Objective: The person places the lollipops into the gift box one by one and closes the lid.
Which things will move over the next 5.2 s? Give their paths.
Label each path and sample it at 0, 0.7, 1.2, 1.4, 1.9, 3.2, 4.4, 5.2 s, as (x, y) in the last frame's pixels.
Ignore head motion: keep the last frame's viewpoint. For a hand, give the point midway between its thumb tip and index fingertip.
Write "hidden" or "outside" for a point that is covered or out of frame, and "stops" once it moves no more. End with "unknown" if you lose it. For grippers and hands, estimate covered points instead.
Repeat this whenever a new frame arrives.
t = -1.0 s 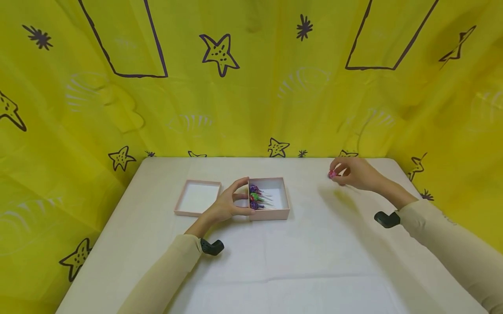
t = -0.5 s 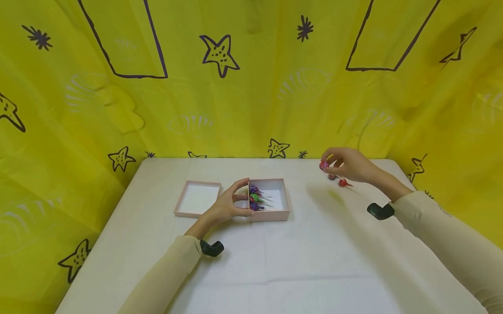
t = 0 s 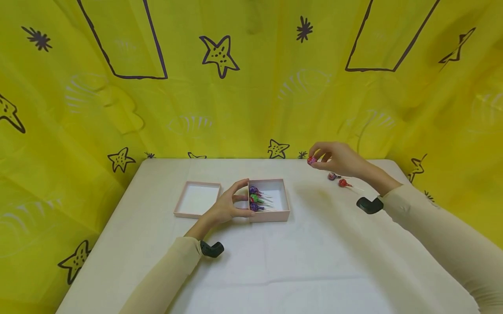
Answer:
pink lollipop: (312, 160) (295, 163) (278, 170) (272, 174) (264, 187) (262, 204) stops
right hand: (315, 164) (297, 165) (281, 173) (275, 176) (267, 190) (266, 206) (266, 206) (268, 193)

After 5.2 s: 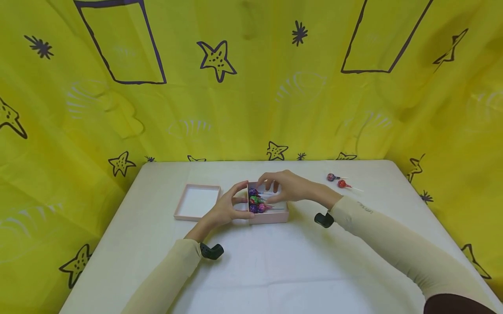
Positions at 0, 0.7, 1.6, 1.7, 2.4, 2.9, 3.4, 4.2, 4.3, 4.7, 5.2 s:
dark purple-red lollipop: (331, 177) (331, 177) (331, 177) (331, 177) (330, 177) (330, 177) (324, 175) (300, 174) (297, 174) (282, 176) (266, 182)
right hand: (266, 195) (297, 179) (327, 176) (329, 176) (334, 179) (334, 179) (327, 177) (304, 176) (300, 177) (286, 179) (271, 184)

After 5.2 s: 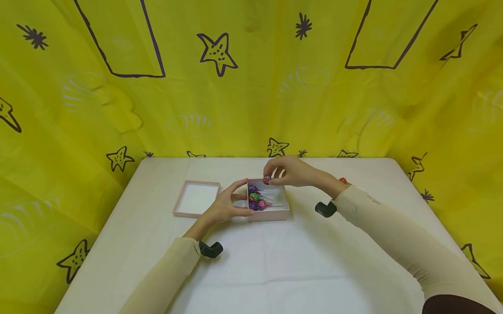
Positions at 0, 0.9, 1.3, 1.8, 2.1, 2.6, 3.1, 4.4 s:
dark purple-red lollipop: (267, 180) (260, 199) (260, 201) stops
right hand: (272, 181) (265, 201) (264, 204) (264, 204) (264, 204) (265, 204) (264, 204) (305, 178)

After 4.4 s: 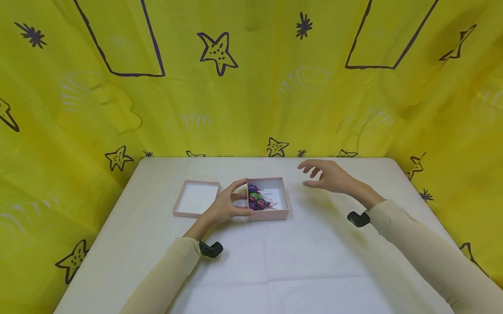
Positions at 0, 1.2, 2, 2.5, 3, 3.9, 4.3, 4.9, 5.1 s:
red lollipop: (342, 181) (342, 181) (342, 180) (342, 180) (342, 179) (326, 178) (309, 169) (281, 167) (274, 170)
right hand: (305, 178) (342, 176) (344, 183) (344, 183) (343, 183) (329, 181) (313, 172) (285, 170) (277, 173)

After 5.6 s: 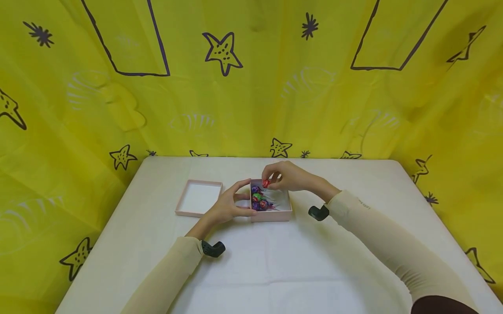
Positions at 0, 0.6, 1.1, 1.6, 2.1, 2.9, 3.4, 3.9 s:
red lollipop: (266, 183) (265, 193) stops
left hand: (257, 195) (257, 195) (257, 195) (257, 195) (257, 196) (257, 196) (248, 190) (223, 186)
right hand: (270, 187) (269, 196) (267, 197) (266, 196) (267, 195) (268, 193) (265, 185) (245, 183)

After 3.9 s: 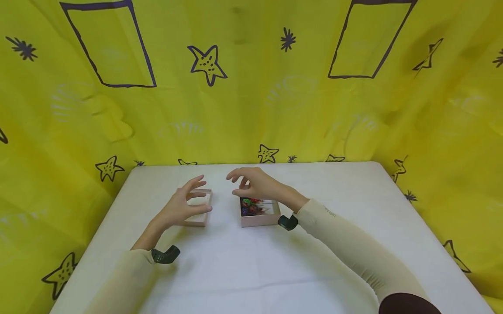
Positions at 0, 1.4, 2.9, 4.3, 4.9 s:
pink gift box lid: (191, 208) (190, 207) (191, 200) (199, 177) (210, 179)
left hand: (212, 192) (176, 201) (177, 197) (184, 180) (192, 185)
right hand: (233, 188) (211, 200) (213, 196) (221, 174) (233, 177)

